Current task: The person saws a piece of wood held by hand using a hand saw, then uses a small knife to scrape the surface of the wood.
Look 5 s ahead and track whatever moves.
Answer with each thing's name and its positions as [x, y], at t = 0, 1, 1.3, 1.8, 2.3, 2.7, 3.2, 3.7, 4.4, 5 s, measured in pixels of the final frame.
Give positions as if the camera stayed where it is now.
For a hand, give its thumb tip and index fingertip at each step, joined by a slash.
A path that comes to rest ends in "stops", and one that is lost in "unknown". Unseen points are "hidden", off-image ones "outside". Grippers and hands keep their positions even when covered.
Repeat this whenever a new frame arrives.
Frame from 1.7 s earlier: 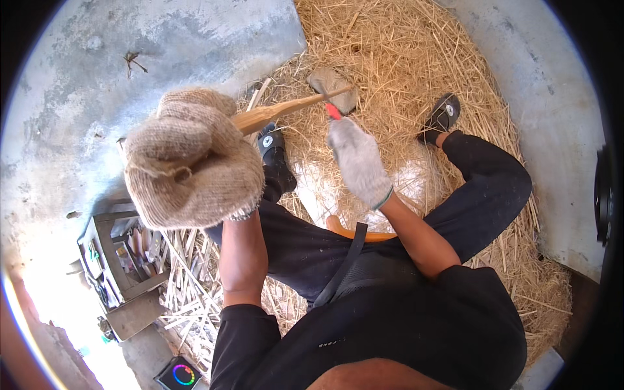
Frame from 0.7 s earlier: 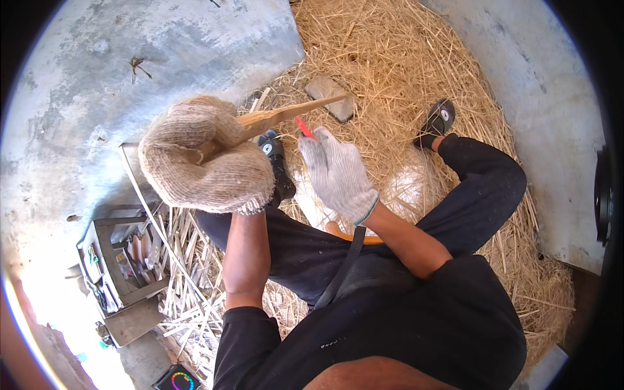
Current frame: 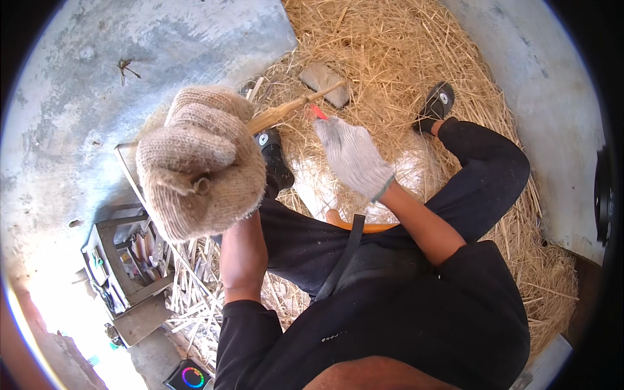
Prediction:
long tapered wooden stick: [276, 114] [280, 105] [283, 97] [283, 96] [275, 109] [280, 104] [336, 108] [305, 100] [278, 95] [289, 87]
small red-handled knife: [318, 113] [307, 122] [330, 123] [322, 120] [317, 116] [347, 118] [355, 117] [342, 105] [323, 106] [326, 99]
left hand: [233, 152]/[207, 132] [249, 145]/[214, 130] [246, 131]/[208, 119] [245, 125]/[206, 115] [248, 141]/[205, 130] [233, 144]/[195, 137] [306, 187]/[298, 165] [286, 130]/[232, 127] [236, 116]/[194, 128] [227, 92]/[195, 114]
right hand: [321, 126]/[329, 132] [307, 136]/[315, 144] [331, 132]/[334, 146] [337, 119]/[338, 159] [316, 129]/[327, 138] [341, 133]/[348, 143] [349, 125]/[356, 132] [338, 114]/[346, 116] [323, 115]/[324, 128] [332, 108]/[329, 119]

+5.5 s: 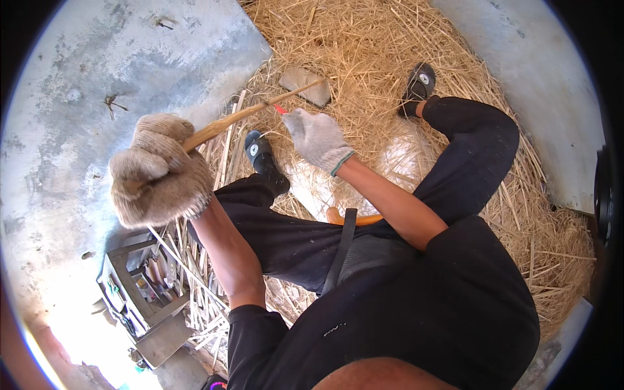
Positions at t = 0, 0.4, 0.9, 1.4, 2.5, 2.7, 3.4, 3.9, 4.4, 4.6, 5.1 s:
long tapered wooden stick: [234, 118] [235, 109] [250, 114] [240, 129] [245, 115] [241, 113] [249, 109] [243, 108] [238, 119] [247, 115] [252, 111]
small red-handled knife: [280, 110] [343, 98] [282, 125] [310, 103] [291, 106] [308, 100] [353, 112] [288, 85] [282, 108] [365, 123] [290, 112]
left hand: [123, 185]/[162, 168] [114, 159]/[148, 151] [130, 197]/[173, 185] [132, 197]/[177, 176] [128, 204]/[165, 157] [132, 202]/[167, 157] [119, 187]/[171, 176] [127, 183]/[166, 176] [128, 193]/[169, 187] [132, 192]/[177, 178] [137, 195]/[182, 180]
right hand: [287, 118]/[296, 121] [343, 103]/[349, 106] [287, 138]/[297, 139] [319, 111]/[318, 118] [294, 115]/[298, 123] [310, 102]/[315, 113] [348, 105]/[359, 116] [295, 91]/[306, 118] [290, 116]/[300, 124] [358, 114]/[365, 120] [293, 121]/[297, 127]

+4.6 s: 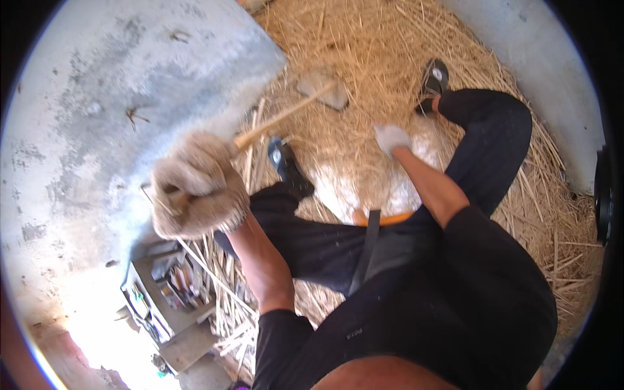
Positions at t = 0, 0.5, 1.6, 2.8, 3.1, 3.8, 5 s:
long tapered wooden stick: [261, 129] [266, 125] [245, 132] [234, 132] [223, 128] [238, 125] [245, 135]
small red-handled knife: [376, 128] [302, 124] [292, 117] [335, 108] [341, 108] [337, 109] [305, 118]
left hand: [161, 205]/[202, 190] [166, 205]/[207, 190] [144, 201]/[179, 178] [140, 195]/[167, 172] [163, 205]/[154, 156] [142, 193]/[156, 161] [137, 221]/[178, 197]
right hand: [368, 119]/[376, 125] [306, 133]/[310, 138] [295, 127]/[300, 128] [332, 110]/[343, 113] [339, 106]/[351, 115] [332, 106]/[346, 121] [309, 128]/[319, 135]

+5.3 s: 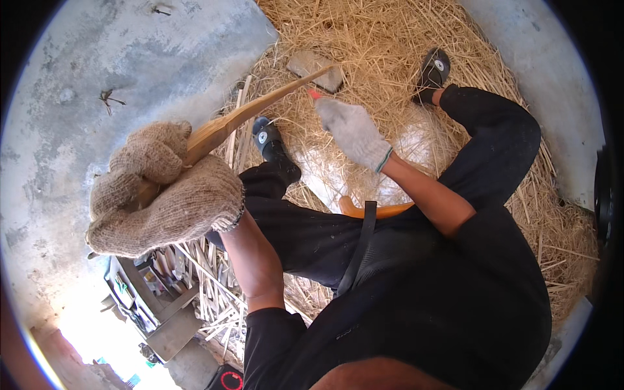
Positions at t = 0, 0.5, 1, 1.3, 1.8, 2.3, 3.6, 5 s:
long tapered wooden stick: [240, 114] [231, 126] [234, 127] [230, 126] [228, 145] [228, 132] [266, 113] [278, 115]
small red-handled knife: [314, 95] [332, 89] [279, 116] [293, 109] [279, 105] [354, 86] [315, 111] [330, 97]
left hand: [109, 251]/[136, 178] [129, 207]/[159, 164] [113, 226]/[149, 187] [107, 206]/[147, 193] [142, 230]/[157, 178] [108, 205]/[141, 173] [153, 218]/[181, 178] [107, 248]/[160, 231]
right hand: [320, 102]/[318, 110] [330, 96]/[340, 105] [282, 131]/[289, 137] [294, 122]/[311, 126] [284, 119]/[301, 128] [352, 92]/[361, 103] [320, 120]/[323, 124] [325, 103]/[331, 118]

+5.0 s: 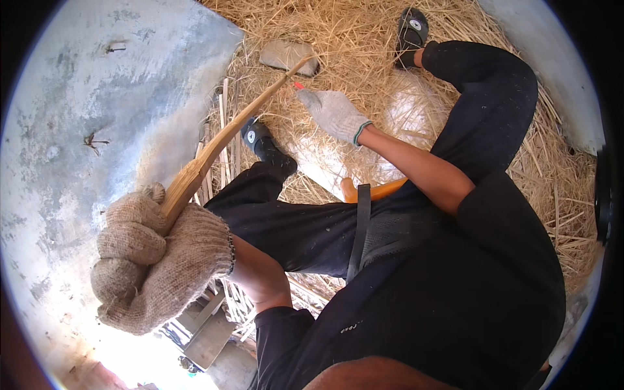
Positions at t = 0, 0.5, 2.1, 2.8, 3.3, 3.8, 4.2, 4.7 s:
long tapered wooden stick: [224, 136] [213, 151] [196, 153] [188, 171] [189, 188] [193, 189] [208, 186] [193, 154]
small red-handled knife: [298, 87] [291, 87] [296, 65] [300, 82] [308, 98] [257, 127] [312, 81] [283, 90]
left hand: [107, 298]/[146, 273] [102, 314]/[137, 265] [95, 280]/[111, 234] [110, 267]/[124, 221] [112, 305]/[134, 252] [111, 291]/[141, 260] [112, 285]/[147, 265] [107, 289]/[105, 213]
right hand: [293, 95]/[307, 108] [292, 93]/[311, 109] [300, 72]/[308, 91] [301, 94]/[311, 101] [300, 105]/[318, 114] [262, 146]/[275, 144] [309, 90]/[326, 102] [287, 103]/[296, 113]

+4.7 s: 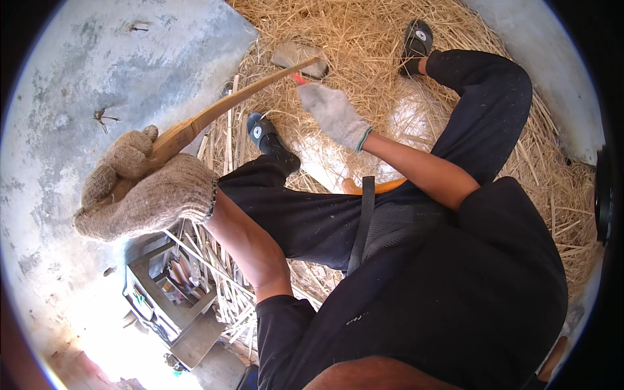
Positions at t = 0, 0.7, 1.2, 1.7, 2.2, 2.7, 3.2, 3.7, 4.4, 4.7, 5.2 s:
long tapered wooden stick: [216, 110] [217, 106] [210, 113] [222, 115] [208, 118] [213, 116] [227, 107] [268, 97] [253, 37] [237, 53] [234, 50]
small red-handled knife: [298, 79] [295, 72] [287, 85] [261, 110] [294, 96] [260, 99] [295, 83] [299, 96] [315, 73] [314, 76] [320, 74]
left hand: [99, 233]/[114, 159] [103, 224]/[99, 164] [98, 241]/[107, 164] [95, 242]/[132, 173] [91, 218]/[121, 162] [103, 211]/[101, 152] [125, 202]/[125, 143] [162, 207]/[152, 155] [176, 187]/[157, 138] [149, 198]/[167, 193] [133, 220]/[180, 197]
right hand: [302, 90]/[308, 103] [297, 86]/[299, 96] [290, 96]/[302, 105] [261, 125]/[279, 128] [301, 106]/[316, 118] [273, 109]/[277, 115] [304, 95]/[314, 101] [311, 101]/[315, 117] [311, 84]/[322, 92] [317, 85]/[322, 100] [322, 78]/[333, 88]

